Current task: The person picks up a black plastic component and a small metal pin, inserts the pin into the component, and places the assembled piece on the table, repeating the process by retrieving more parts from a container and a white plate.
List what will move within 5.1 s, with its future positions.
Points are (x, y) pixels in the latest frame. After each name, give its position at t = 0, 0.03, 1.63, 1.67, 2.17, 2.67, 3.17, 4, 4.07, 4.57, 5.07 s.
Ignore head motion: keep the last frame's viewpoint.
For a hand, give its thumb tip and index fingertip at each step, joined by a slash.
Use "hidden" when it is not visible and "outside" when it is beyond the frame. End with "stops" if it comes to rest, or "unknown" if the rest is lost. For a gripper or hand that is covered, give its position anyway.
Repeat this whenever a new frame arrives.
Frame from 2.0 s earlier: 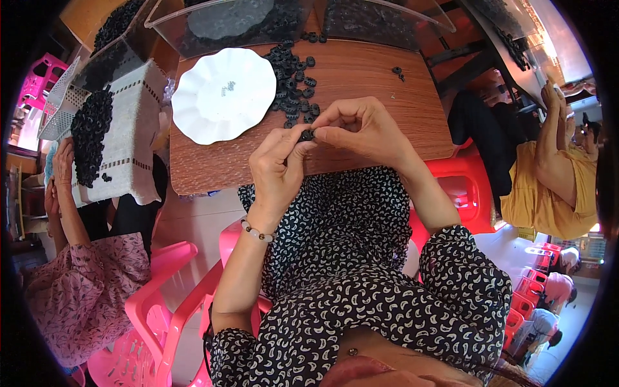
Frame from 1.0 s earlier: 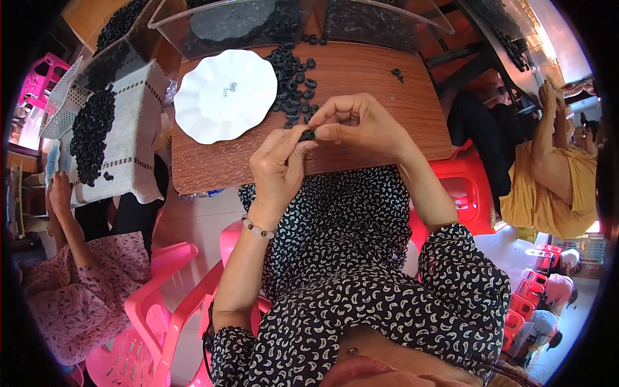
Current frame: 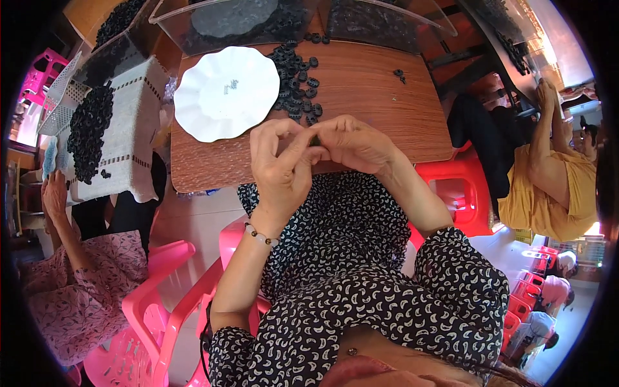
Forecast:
black plastic component: hidden hidden (310, 94) (310, 94) (311, 92) (304, 113) (292, 116) (275, 117) (280, 118) (287, 123) (290, 128)
left hand: (313, 147)/(315, 128) (312, 147)/(315, 129) (296, 130)/(294, 133) (296, 129)/(294, 132) (297, 129)/(295, 128) (299, 127)/(292, 113) (290, 126)/(290, 114) (276, 121)/(276, 104) (280, 121)/(282, 105) (295, 130)/(286, 111) (301, 133)/(290, 114)
right hand: (326, 126)/(301, 143) (325, 127)/(300, 144) (328, 68)/(324, 59) (324, 79)/(319, 70) (318, 95)/(315, 85) (312, 119)/(308, 107) (308, 121)/(298, 106) (233, 84)/(233, 78) (234, 75)/(234, 70) (302, 108)/(296, 104) (300, 124)/(297, 115)

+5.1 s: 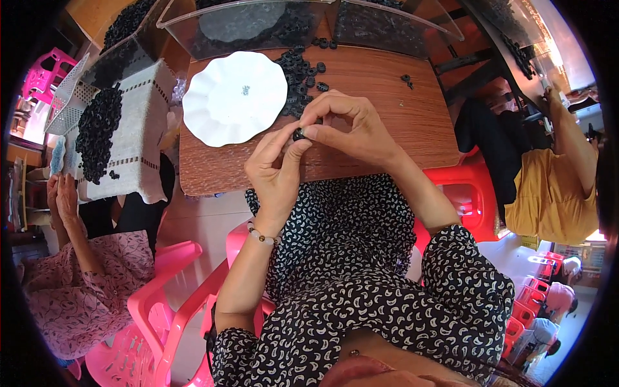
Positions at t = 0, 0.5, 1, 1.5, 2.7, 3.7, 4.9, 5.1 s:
black plastic component: (298, 134) (302, 136) (306, 136) (306, 135) (306, 136) (302, 135) (313, 139) (316, 141)
small black plastic piece: hidden hidden hidden hidden (307, 80) (311, 125) (317, 134) (320, 137)
left hand: (309, 139)/(299, 121) (312, 142)/(303, 124) (318, 142)/(308, 125) (316, 141)/(307, 126) (315, 142)/(307, 126) (311, 141)/(303, 122) (315, 146)/(312, 128) (317, 148)/(315, 131)
right hand: (308, 131)/(305, 122) (347, 82)/(348, 82) (326, 60)/(325, 54) (317, 74)/(310, 60) (317, 86)/(313, 79) (319, 128)/(316, 122) (324, 135)/(327, 135) (326, 140)/(328, 138)

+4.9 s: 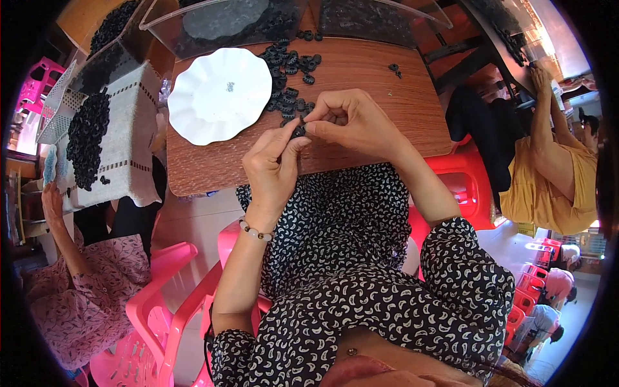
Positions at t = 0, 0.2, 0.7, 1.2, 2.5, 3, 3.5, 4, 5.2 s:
black plastic component: (299, 132) (302, 134) (302, 138) (309, 136) (314, 142) (307, 133) (308, 133) (309, 138) hidden
left hand: (302, 139)/(298, 121) (304, 141)/(301, 124) (302, 144)/(302, 126) (309, 143)/(309, 126) (307, 148)/(314, 129) (313, 147)/(304, 124) (306, 145)/(303, 125) (311, 146)/(307, 128) (296, 133)/(300, 121)
right hand: (310, 127)/(313, 127) (312, 131)/(314, 130) (310, 136)/(314, 133) (318, 136)/(307, 123) (324, 135)/(296, 139) (327, 113)/(299, 136) (317, 105)/(299, 137) (313, 116)/(298, 143) outside

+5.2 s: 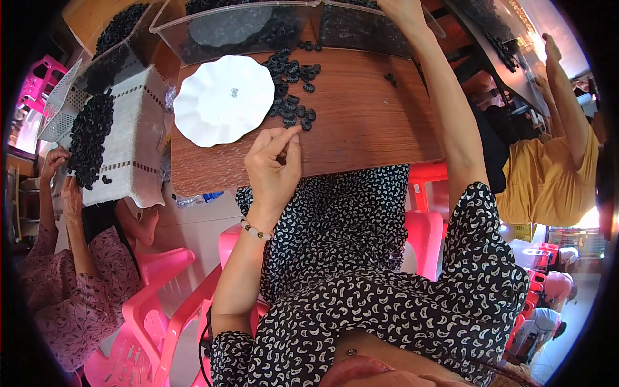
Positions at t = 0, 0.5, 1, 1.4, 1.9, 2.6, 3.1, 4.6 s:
black plastic component: hidden hidden hidden hidden hidden (302, 95) (302, 102) (261, 120)
left hand: (295, 137)/(299, 126) (296, 140)/(300, 129) (297, 141)/(300, 130) (296, 140)/(300, 129) (295, 140)/(299, 128) (296, 140)/(299, 128) (296, 133)/(289, 117) (257, 122)/(262, 108)
right hand: outside (315, 76)/(315, 71) (311, 78)/(309, 72) (303, 86)/(305, 81) (312, 81)/(315, 81) (304, 100)/(304, 87) (305, 113)/(299, 99) (230, 83)/(229, 81)

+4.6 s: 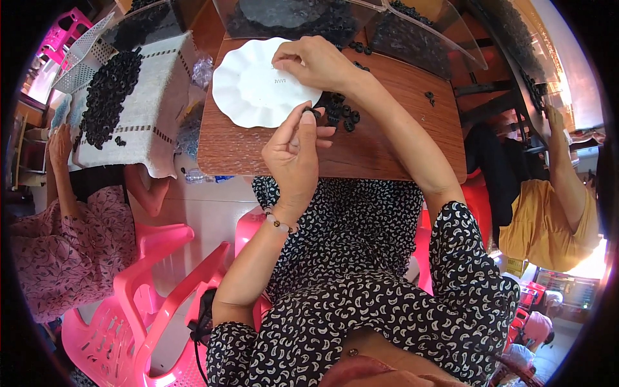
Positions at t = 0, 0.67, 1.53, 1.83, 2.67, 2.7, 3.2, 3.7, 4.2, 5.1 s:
black plastic component: (310, 112) (311, 110) (333, 130) (335, 135) (330, 127) (330, 127) (332, 129) (338, 131) (339, 134) (349, 139)
left hand: (308, 114)/(311, 101) (314, 116)/(315, 100) (337, 136)/(336, 118) (337, 140)/(340, 124) (337, 134)/(332, 117) (337, 134)/(333, 117) (337, 137)/(334, 118) (339, 138)/(341, 120) (336, 141)/(340, 125) (349, 144)/(350, 130)
right hand: (279, 68)/(277, 65) (290, 78)/(287, 74) (347, 127)/(344, 119) (347, 139)/(346, 128) (342, 82)/(346, 79) (341, 83)/(345, 79) (358, 119)/(350, 113) (352, 129)/(347, 123) (352, 132)/(353, 130) (363, 134)/(352, 130)

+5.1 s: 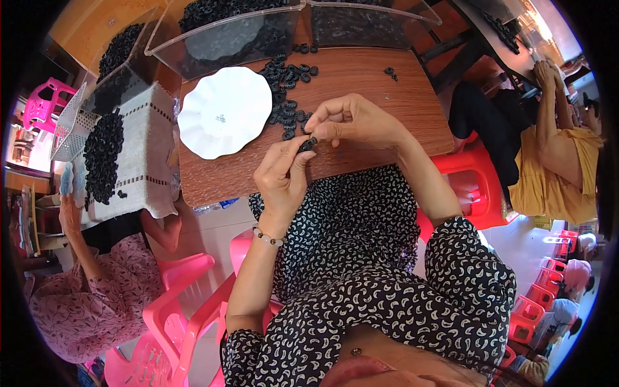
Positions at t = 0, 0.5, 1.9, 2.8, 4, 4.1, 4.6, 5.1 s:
black plastic component: hidden hidden hidden (309, 117) (271, 136) stops
left hand: (310, 150)/(306, 136) (308, 153)/(306, 138) (295, 142)/(290, 133) (295, 143)/(292, 140) (280, 136)/(270, 123) (281, 135)/(270, 122) (290, 136)/(275, 121) (290, 137)/(273, 122)
right hand: (316, 137)/(310, 135) (315, 132)/(299, 156) (312, 84)/(317, 82) (317, 122)/(312, 110) (263, 115)/(265, 110) (245, 107)/(245, 100) (236, 114)/(236, 111) (230, 116)/(232, 110)

